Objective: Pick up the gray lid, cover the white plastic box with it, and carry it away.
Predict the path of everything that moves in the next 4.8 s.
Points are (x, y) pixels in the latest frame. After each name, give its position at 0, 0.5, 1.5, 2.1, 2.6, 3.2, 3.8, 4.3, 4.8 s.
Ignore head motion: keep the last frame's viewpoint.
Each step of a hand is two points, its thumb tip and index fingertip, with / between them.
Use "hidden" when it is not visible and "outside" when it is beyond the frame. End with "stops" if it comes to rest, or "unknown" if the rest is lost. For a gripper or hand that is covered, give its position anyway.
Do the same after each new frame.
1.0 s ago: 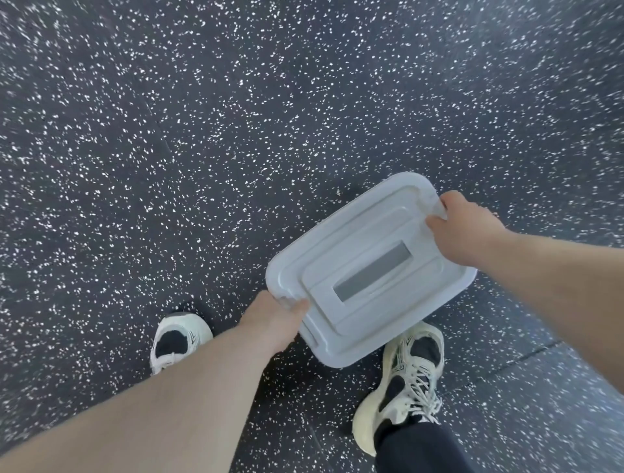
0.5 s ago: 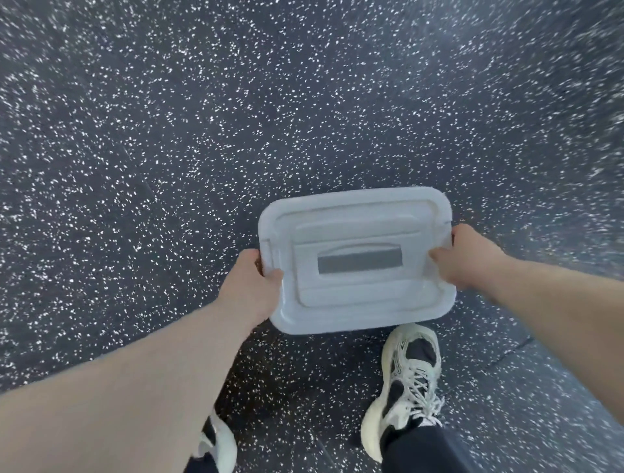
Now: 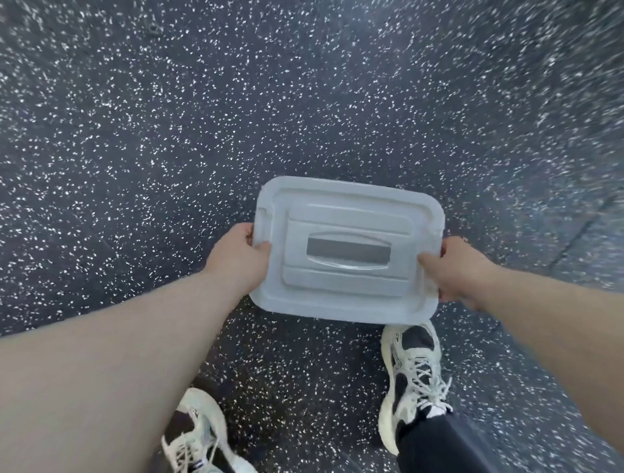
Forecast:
white plastic box with gray lid: (348, 251) (347, 261) (610, 144) outside outside outside outside outside outside
left hand: (263, 239)/(263, 230) (261, 249)/(262, 248) (524, 58)/(501, 76) outside outside outside outside outside outside
right hand: (420, 256)/(426, 261) (420, 274)/(424, 261) outside outside outside outside outside outside outside

